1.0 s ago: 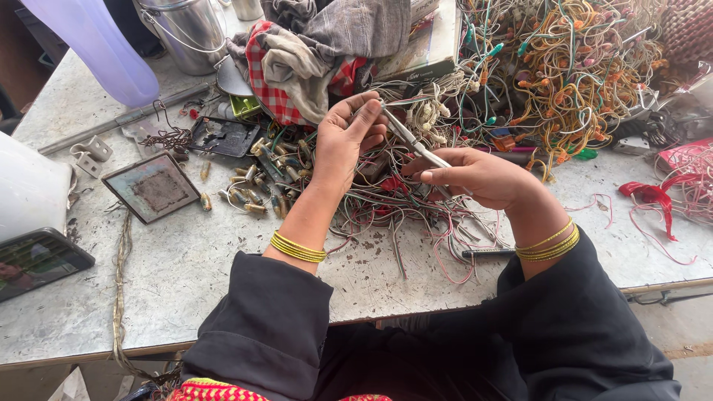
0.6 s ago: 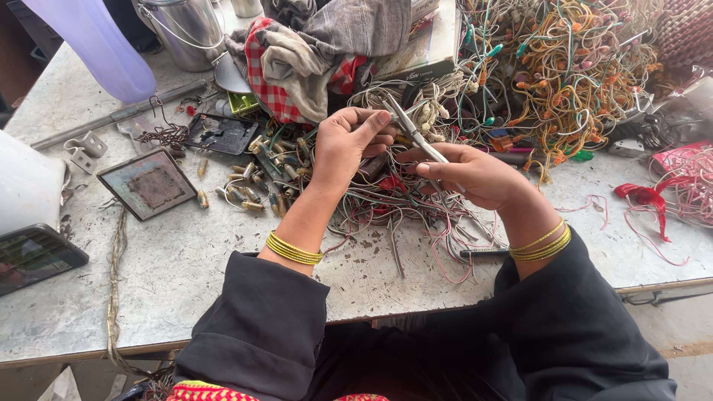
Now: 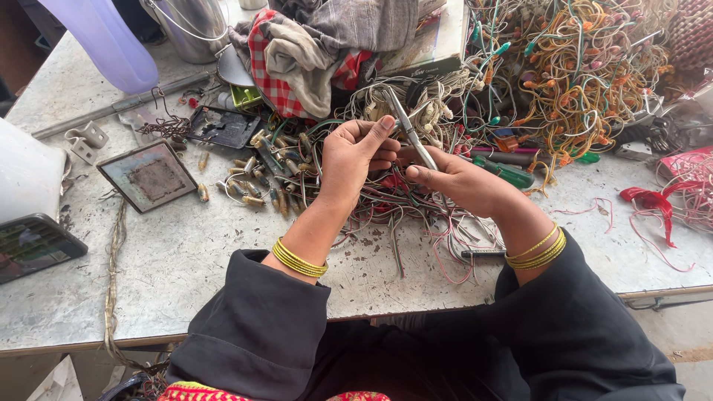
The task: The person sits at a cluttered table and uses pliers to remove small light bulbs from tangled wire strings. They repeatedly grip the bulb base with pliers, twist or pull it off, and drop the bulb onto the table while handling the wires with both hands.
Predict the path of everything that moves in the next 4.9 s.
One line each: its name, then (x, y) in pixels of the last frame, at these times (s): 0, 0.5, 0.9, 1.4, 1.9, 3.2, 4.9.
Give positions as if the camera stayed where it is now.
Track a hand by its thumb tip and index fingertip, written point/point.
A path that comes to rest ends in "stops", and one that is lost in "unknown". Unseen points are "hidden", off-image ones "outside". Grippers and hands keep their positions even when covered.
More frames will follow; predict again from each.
silver metal pliers: (416, 140) (422, 130) (422, 116) (412, 130) (399, 139) (415, 134) hidden
small light bulb with socket: (396, 121) (401, 121) (408, 111) (361, 77) (363, 89) hidden hidden
left hand: (388, 120)/(387, 133) (402, 126)/(391, 122) (407, 117)/(406, 111) (348, 88)/(353, 76) (349, 97)/(353, 91) (391, 134)/(389, 132) unknown
right hand: (410, 169)/(399, 158) (429, 142)/(414, 159) (448, 121)/(452, 173) (427, 146)/(393, 162) (420, 150)/(378, 167) (441, 154)/(407, 171) unknown

